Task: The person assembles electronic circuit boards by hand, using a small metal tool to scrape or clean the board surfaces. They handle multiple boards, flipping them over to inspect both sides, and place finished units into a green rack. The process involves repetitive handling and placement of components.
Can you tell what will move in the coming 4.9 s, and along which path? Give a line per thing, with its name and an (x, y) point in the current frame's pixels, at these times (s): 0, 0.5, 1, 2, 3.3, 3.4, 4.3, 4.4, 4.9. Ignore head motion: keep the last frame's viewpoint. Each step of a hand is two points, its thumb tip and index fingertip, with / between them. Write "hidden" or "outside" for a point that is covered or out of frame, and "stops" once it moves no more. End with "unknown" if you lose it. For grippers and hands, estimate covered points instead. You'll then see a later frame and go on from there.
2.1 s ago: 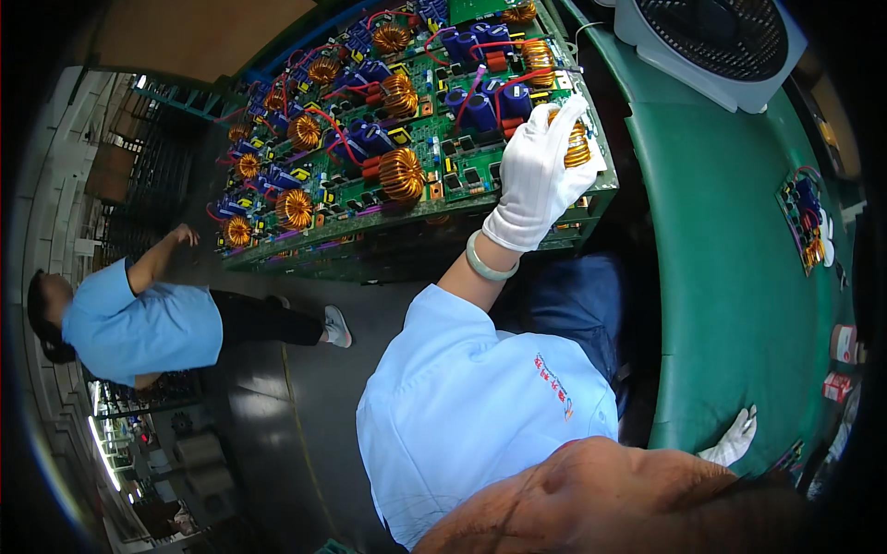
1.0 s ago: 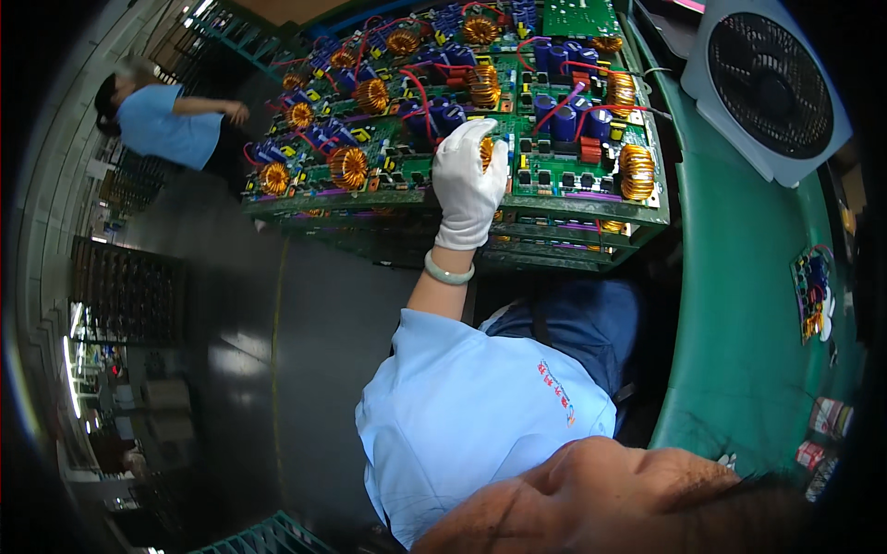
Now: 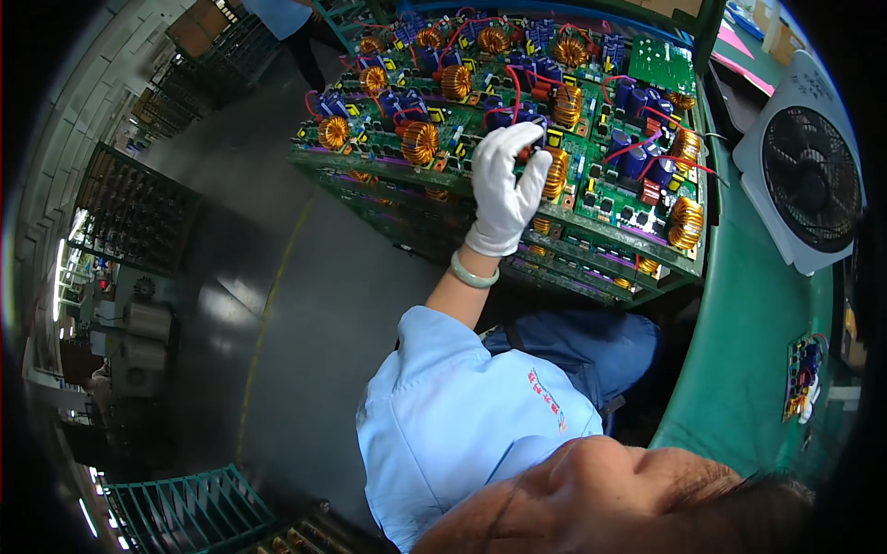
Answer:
left hand: (548, 153)/(536, 132) (446, 126)/(433, 113) (444, 136)/(420, 114) (586, 191)/(567, 145) (677, 266)/(689, 225) (693, 270)/(702, 212) (688, 261)/(697, 199) (689, 272)/(703, 209) (629, 119)/(646, 106)
right hand: (703, 496)/(705, 498) (700, 498)/(702, 500) (699, 499)/(701, 501) (690, 509)/(691, 511) (688, 512)/(688, 518) (691, 508)/(692, 513) (693, 510)/(693, 516) (691, 516)/(691, 522) (684, 511)/(686, 515)

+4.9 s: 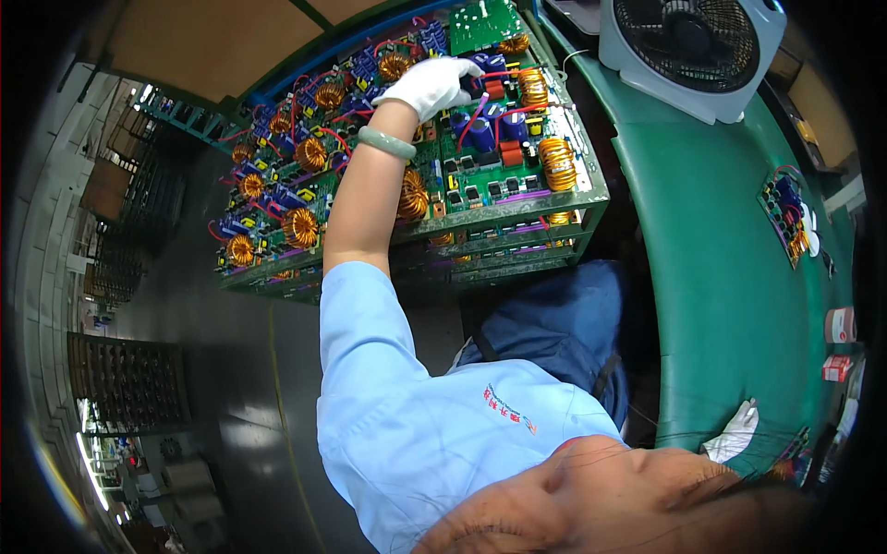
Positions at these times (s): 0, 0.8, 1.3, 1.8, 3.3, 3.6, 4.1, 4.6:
left hand: (468, 98)/(479, 75) (484, 79)/(480, 59) (483, 64)/(486, 56) (480, 63)/(486, 56) (493, 81)/(489, 50) unknown

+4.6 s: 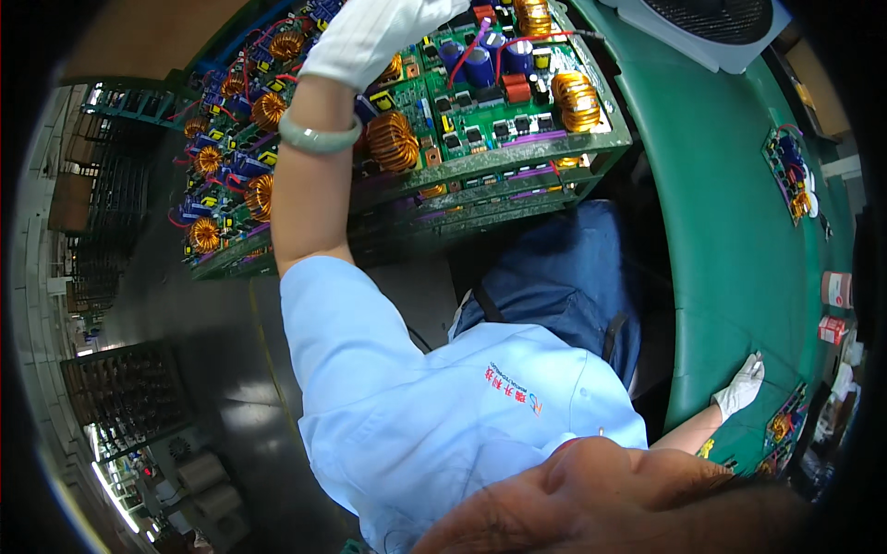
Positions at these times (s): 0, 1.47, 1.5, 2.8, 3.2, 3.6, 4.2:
left hand: (462, 8)/outside (424, 94)/(455, 83) (426, 93)/(459, 82) (411, 156)/(377, 132) (438, 172)/(423, 152) (441, 173)/(432, 149) (440, 177)/(428, 158)
right hand: (753, 356)/(758, 358) (755, 354)/(760, 357) (756, 354)/(761, 356) (698, 258)/(717, 246) (701, 258)/(713, 250) (707, 256)/(715, 249) (702, 265)/(710, 257)

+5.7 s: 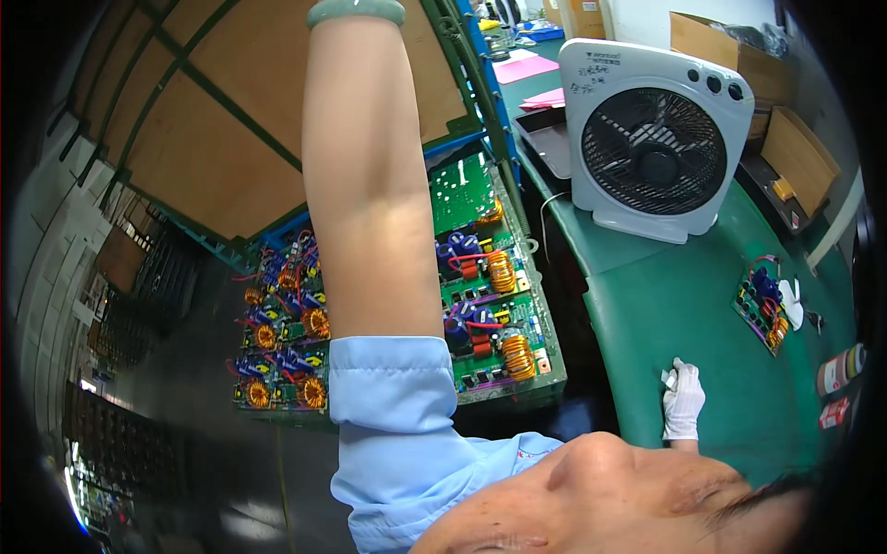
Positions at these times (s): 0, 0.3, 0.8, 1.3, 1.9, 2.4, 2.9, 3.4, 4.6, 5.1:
hinged wooden rack shelf with green top: (263, 118) (270, 102) (266, 124) (281, 137) (277, 166) (277, 203) (313, 264) (314, 372) (576, 425) (576, 425)
small metal scraper tool: (668, 378) (665, 378) (669, 381) (669, 374) (668, 366) (671, 366) (672, 364) (681, 359) (631, 510) (598, 552)
left hand: outside outside outside outside (241, 13)/(198, 4) (243, 89)/(243, 75) (313, 183)/(308, 165) (445, 363)/(435, 350) (645, 439)/(666, 418) (651, 450)/(671, 427)
right hand: (676, 373)/(679, 362) (673, 373)/(676, 361) (676, 374)/(678, 364) (676, 371)/(677, 359) (677, 365)/(677, 353) (678, 366)/(677, 352) (680, 365)/(679, 352) (684, 356)/(683, 342) (628, 516)/(651, 507) outside/(609, 553)

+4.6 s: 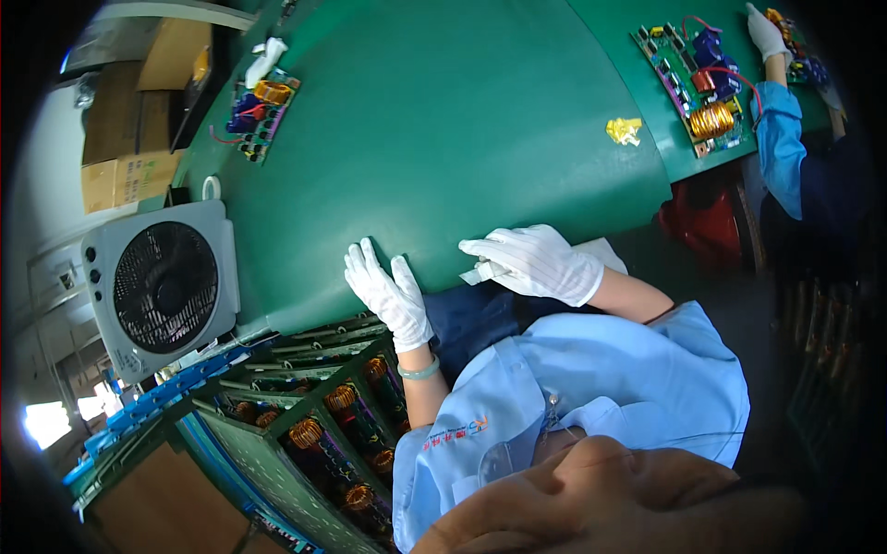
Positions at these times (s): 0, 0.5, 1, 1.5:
small metal scraper tool: (475, 274) (587, 248) hidden hidden
left hand: (397, 257)/(364, 240) (402, 253)/(369, 237) (408, 245)/(372, 231) (411, 246)/(373, 232)
right hand: (490, 269)/(471, 243) (597, 250)/(591, 231) (545, 153)/(547, 141) (519, 155)/(524, 149)

